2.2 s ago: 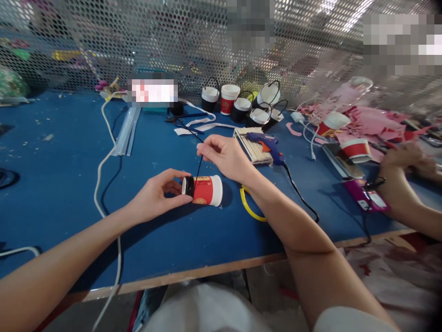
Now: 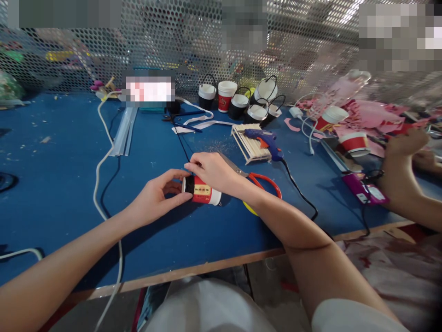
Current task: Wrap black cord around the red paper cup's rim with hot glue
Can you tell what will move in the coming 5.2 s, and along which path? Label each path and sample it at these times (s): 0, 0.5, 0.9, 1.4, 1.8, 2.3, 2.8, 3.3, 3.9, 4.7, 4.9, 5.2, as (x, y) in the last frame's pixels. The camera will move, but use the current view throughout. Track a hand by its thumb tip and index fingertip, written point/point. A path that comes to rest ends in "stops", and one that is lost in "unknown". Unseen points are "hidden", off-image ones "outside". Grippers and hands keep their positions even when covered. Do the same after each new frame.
red and white paper cup with black wrapped base: (202, 191) (201, 188) (202, 192) (203, 190) (200, 184) stops
black cord: (188, 160) (189, 159) (188, 156) (180, 153) stops
blue hot glue gun: (264, 140) (264, 140) (264, 140) (264, 140) (266, 138) (266, 128) (237, 165) (233, 175) (232, 185) (232, 186) (233, 188) (235, 184)
right hand: (186, 164)/(192, 172) (186, 162)/(194, 171) (184, 159)/(193, 166) (197, 145)/(199, 150) (272, 142)/(273, 140) (267, 143)/(274, 134) (229, 180)/(229, 181) (226, 187)/(234, 187) (228, 194)/(235, 194) (230, 195)/(236, 196) (231, 197)/(235, 197) (231, 194)/(235, 192)

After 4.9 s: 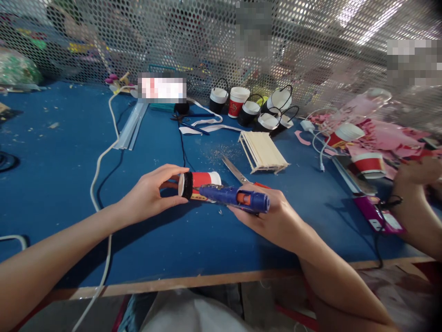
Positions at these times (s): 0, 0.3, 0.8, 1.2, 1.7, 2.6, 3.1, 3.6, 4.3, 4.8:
blue hot glue gun: (236, 196) (239, 192) (243, 192) (242, 189) (241, 190) (239, 194) (239, 197) (238, 199) (240, 190) (243, 179)
right hand: (233, 206)/(238, 206) (234, 202)/(239, 202) (237, 201)/(246, 204) (237, 198)/(241, 201) (234, 200)/(241, 201) (235, 206)/(238, 204) (236, 207)/(241, 208) (236, 209)/(242, 210) (233, 200)/(241, 201) (232, 191)/(236, 194)

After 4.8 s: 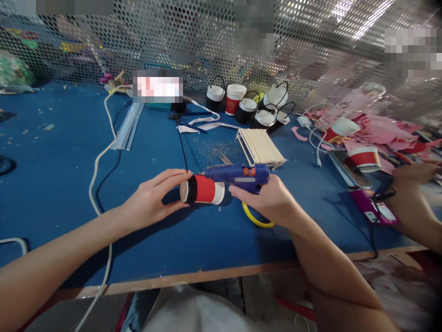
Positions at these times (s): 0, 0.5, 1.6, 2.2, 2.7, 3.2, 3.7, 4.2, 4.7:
red and white paper cup with black wrapped base: (202, 190) (201, 189) (203, 192) (207, 197) stops
black cord: (184, 156) (184, 156) (184, 156) (201, 160) (207, 162) (200, 164) stops
blue hot glue gun: (240, 175) (279, 132) (269, 140) (272, 146) stops
left hand: (187, 201)/(193, 176) (187, 201)/(191, 173) (188, 205)/(193, 175) (189, 209)/(196, 177) (191, 212)/(194, 184) (189, 209)/(197, 186) (191, 207)/(193, 181) (191, 210)/(198, 186) (189, 209)/(198, 186)
right hand: (230, 188)/(235, 190) (270, 141)/(277, 150) (265, 140)/(269, 142) (193, 161)/(200, 167) (201, 154)/(211, 163) (194, 165)/(203, 173) (192, 168)/(201, 175) stops

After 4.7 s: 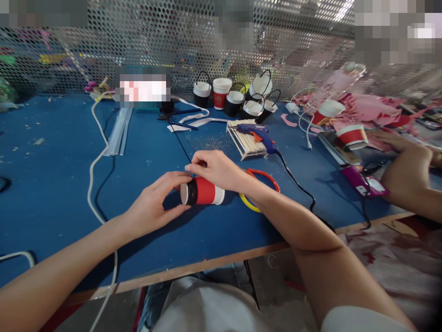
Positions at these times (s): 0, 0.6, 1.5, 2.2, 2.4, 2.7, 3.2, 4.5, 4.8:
red and white paper cup with black wrapped base: (202, 191) (205, 193) (203, 192) (195, 181) stops
black cord: (190, 160) (189, 160) (173, 150) stops
blue hot glue gun: (259, 134) (259, 134) (259, 134) (259, 129) (264, 119) (242, 134) (229, 164) (231, 175) (232, 172)
left hand: (187, 204)/(193, 181) (187, 202)/(196, 188) (186, 203)/(192, 179) (178, 192)/(184, 170) (181, 194)/(184, 170) (183, 194)/(184, 170) (182, 194)/(184, 169) (183, 195)/(186, 171) (182, 194)/(186, 174)
right hand: (185, 166)/(196, 172) (185, 164)/(196, 171) (213, 124)/(214, 134) (263, 140)/(267, 135) (263, 137)/(265, 131) (237, 155)/(235, 152) (223, 178)/(225, 175) (228, 186)/(229, 183) (227, 185)/(231, 183)

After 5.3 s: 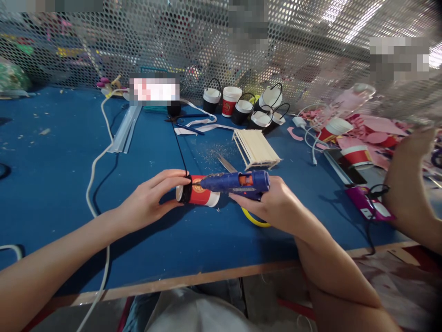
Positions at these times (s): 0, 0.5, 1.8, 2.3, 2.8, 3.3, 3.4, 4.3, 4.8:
blue hot glue gun: (238, 182) (235, 178) (237, 181) (237, 185) (235, 187) (236, 182) (236, 181) (238, 180) (276, 128)
left hand: (182, 199)/(190, 184) (180, 199)/(191, 188) (184, 203)/(189, 182) (185, 206)/(188, 178) (185, 203)/(184, 176) (186, 206)/(189, 179) (186, 206)/(189, 180) (179, 196)/(192, 187) (182, 198)/(190, 183)
right hand: (231, 194)/(236, 193) (229, 190)/(236, 192) (230, 193)/(233, 191) (232, 197)/(235, 197) (232, 200)/(232, 197) (230, 194)/(236, 194) (229, 192)/(233, 191) (231, 191)/(239, 195) (265, 140)/(277, 151)

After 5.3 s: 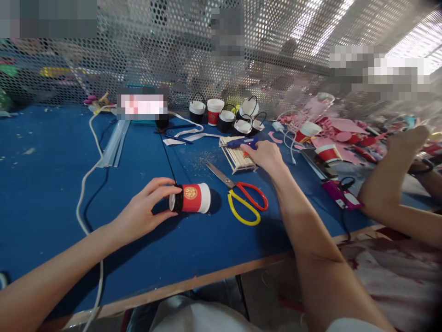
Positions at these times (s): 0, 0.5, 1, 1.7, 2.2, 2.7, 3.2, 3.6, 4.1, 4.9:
black cord: (170, 165) (171, 166) (186, 165) (185, 167) (180, 168) (180, 169) (177, 168) (177, 170) (178, 171) (181, 168)
left hand: (175, 209)/(180, 192) (175, 208)/(182, 194) (178, 212)/(180, 185) (180, 216)/(182, 191) (177, 209)/(181, 189) stops
right hand: (243, 145)/(254, 153) (168, 170)/(179, 186) (179, 161)/(189, 165) (177, 164)/(189, 170) (174, 169)/(186, 176) (175, 172)/(184, 177) (174, 174)/(183, 178) (175, 175)/(184, 180) (177, 174)/(185, 180) (178, 166)/(186, 173)

